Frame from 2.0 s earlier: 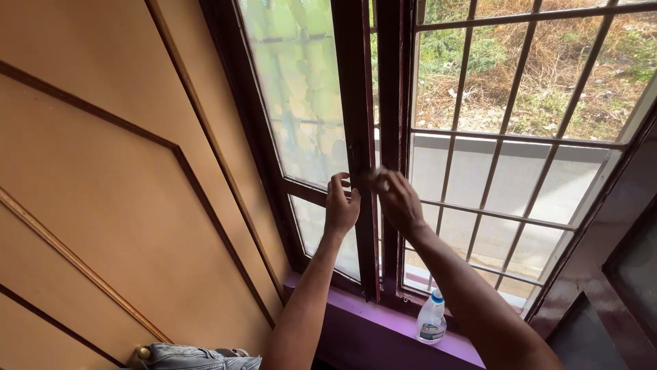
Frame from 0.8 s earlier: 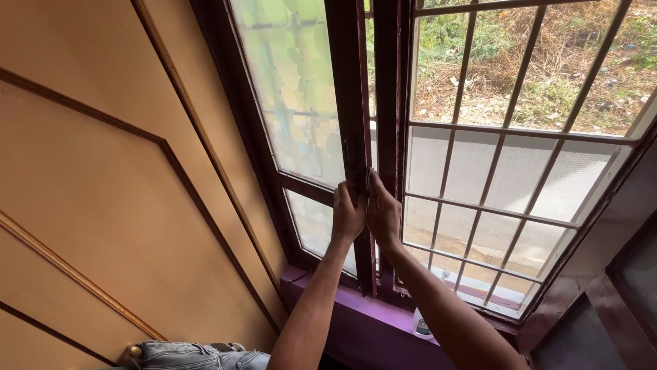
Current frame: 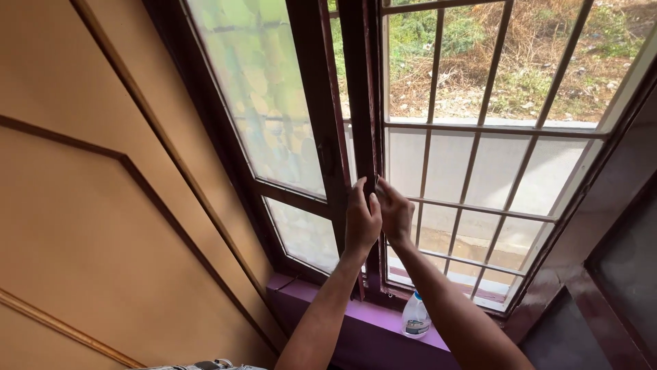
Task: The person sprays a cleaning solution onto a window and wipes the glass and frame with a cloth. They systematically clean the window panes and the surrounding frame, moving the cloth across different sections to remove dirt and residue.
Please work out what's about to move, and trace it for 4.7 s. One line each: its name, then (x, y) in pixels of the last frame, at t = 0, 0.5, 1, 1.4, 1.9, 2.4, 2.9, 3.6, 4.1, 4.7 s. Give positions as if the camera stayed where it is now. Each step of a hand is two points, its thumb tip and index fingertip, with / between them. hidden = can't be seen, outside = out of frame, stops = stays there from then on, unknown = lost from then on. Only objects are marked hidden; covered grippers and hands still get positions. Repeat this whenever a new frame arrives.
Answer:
small grey-brown cloth: (377, 187) (376, 175) (376, 165) (395, 146) (390, 142) (387, 159) (384, 185) (361, 203) (354, 206) (340, 205)
left hand: (372, 194)/(363, 177) (372, 188)/(361, 169) (373, 180)/(362, 160) (386, 176)/(376, 152) (389, 177)/(379, 152) (386, 183)/(377, 158) (376, 188)/(374, 177) (348, 192)/(351, 202) (331, 203)/(330, 196) (318, 199)/(317, 194)
right hand: (379, 192)/(383, 176) (375, 185)/(380, 166) (376, 178)/(380, 156) (397, 152)/(402, 137) (389, 146)/(395, 127) (389, 161)/(390, 147) (393, 184)/(384, 173) (360, 185)/(352, 188) (367, 197)/(368, 189) (356, 187)/(357, 184)

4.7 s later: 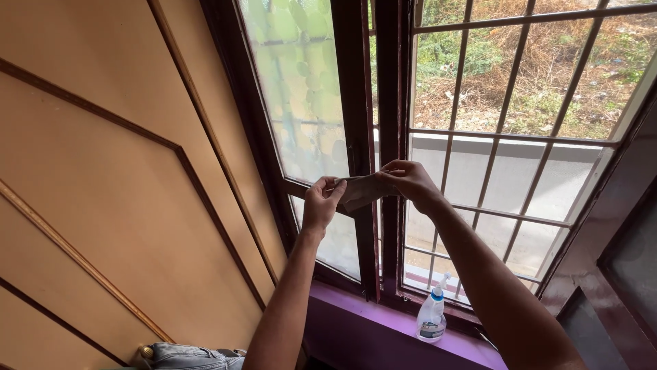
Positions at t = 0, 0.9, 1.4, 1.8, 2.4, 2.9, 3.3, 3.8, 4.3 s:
small grey-brown cloth: (363, 191) (360, 190) (351, 191) (340, 191) (332, 190) (340, 196) (345, 199) (355, 196) (356, 192)
left hand: (345, 185)/(343, 182) (337, 189)/(340, 173) (328, 185)/(331, 174) (315, 179)/(323, 176) (315, 181)/(315, 173) (315, 178)/(315, 177) (326, 181)/(323, 183) (342, 176)/(336, 176) (348, 180)/(338, 175)
right hand: (378, 175)/(379, 174) (377, 163)/(374, 168) (372, 167)/(368, 172) (361, 177)/(359, 165) (350, 180)/(347, 169) (352, 186)/(348, 174) (359, 186)/(349, 185) (360, 181)/(352, 183) (358, 185)/(353, 179)

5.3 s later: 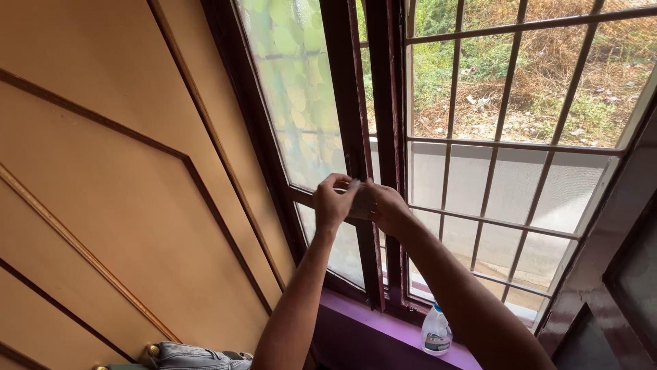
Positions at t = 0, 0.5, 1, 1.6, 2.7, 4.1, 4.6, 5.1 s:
small grey-brown cloth: (360, 200) (384, 154) (356, 158) (351, 155) (366, 184) (367, 176) (361, 172) (351, 172)
left hand: (353, 183)/(348, 182) (333, 165)/(334, 171) (344, 157)/(340, 158) (340, 157)/(344, 165) (343, 160)/(347, 164) (342, 163)/(347, 167) (340, 164)/(345, 166) (337, 165)/(340, 167)
right hand: (371, 180)/(357, 188) (385, 156)/(385, 148) (366, 157)/(366, 145) (359, 152)/(356, 137) (369, 193)/(370, 173) (370, 184)/(366, 174) (367, 185)/(366, 162) (363, 185)/(355, 164)

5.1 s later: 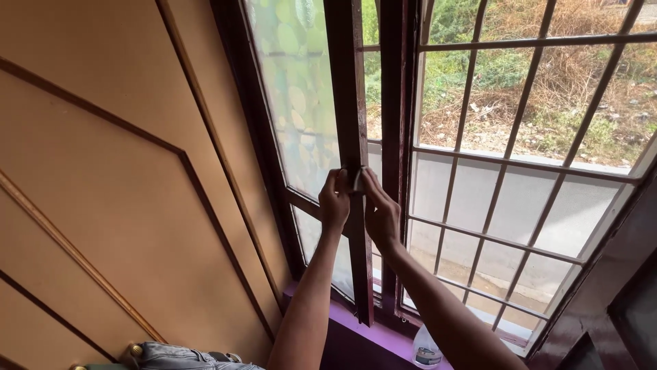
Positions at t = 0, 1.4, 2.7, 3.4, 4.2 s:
small grey-brown cloth: (356, 180) (363, 209) (381, 268) (384, 308) (381, 298)
wooden window shutter with frosted glass: (312, 147) (316, 149) (320, 162) (327, 189) (322, 184)
left hand: (343, 171)/(345, 173) (349, 196)/(344, 178) (374, 273)/(351, 257) (370, 314)/(372, 314) (369, 306)/(370, 304)
right hand: (368, 194)/(362, 172) (368, 220)/(367, 200) (380, 271)/(377, 265) (386, 306)/(386, 302) (386, 298)/(387, 295)

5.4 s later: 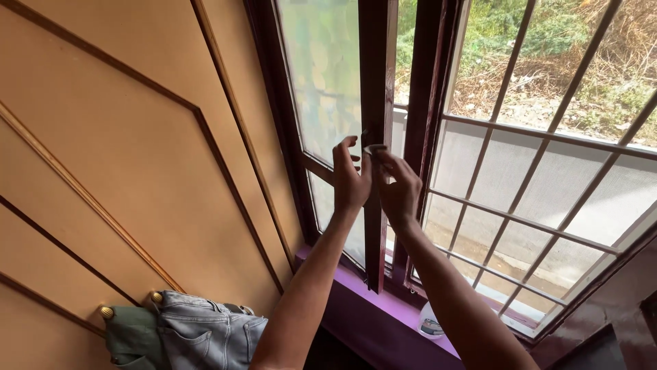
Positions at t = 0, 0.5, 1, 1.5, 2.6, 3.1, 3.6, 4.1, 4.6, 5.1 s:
small grey-brown cloth: (375, 153) (366, 140) (368, 154) (362, 148) (368, 140) (382, 133) (377, 144) (388, 126) (392, 139) (385, 154)
left hand: (366, 153)/(354, 139) (352, 161)/(357, 141) (353, 165)/(360, 149) (348, 166)/(357, 146) (354, 156)/(356, 143) (354, 156)/(358, 147) (355, 156)/(359, 148) (369, 139)/(364, 128) (371, 144)/(367, 134) (369, 145)/(366, 140)
right hand: (375, 165)/(378, 152) (363, 158)/(361, 133) (367, 164)/(366, 149) (360, 158)/(355, 145) (373, 144)/(365, 129) (384, 148)/(370, 135) (386, 154)/(371, 143) (391, 136)/(389, 126) (393, 140)/(392, 137) (387, 154)/(388, 150)

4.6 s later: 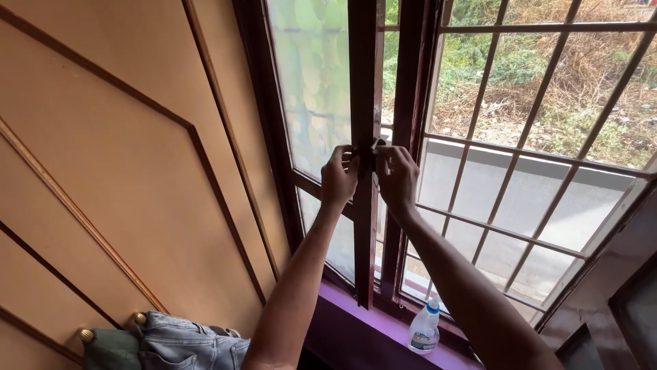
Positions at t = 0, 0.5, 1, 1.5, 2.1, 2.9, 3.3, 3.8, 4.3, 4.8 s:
small grey-brown cloth: (377, 151) (371, 165) (380, 174) (378, 168) (377, 165) (378, 157) (378, 174) (376, 179) (378, 201) (380, 216)
left hand: (357, 157)/(353, 147) (355, 158)/(352, 153) (357, 156)/(352, 152) (355, 154)/(353, 150) (354, 155)/(352, 150) (353, 155)/(352, 149) (355, 156)/(352, 149) (357, 157)/(354, 150) (361, 177)/(353, 169) (367, 208)/(353, 196)
right hand: (378, 152)/(376, 149) (373, 165)/(373, 162) (380, 177)/(382, 171) (380, 167)/(375, 164) (376, 175)/(375, 162) (378, 158)/(380, 152) (378, 173)/(379, 165) (378, 181)/(378, 171) (377, 200)/(378, 196) (378, 211)/(380, 210)

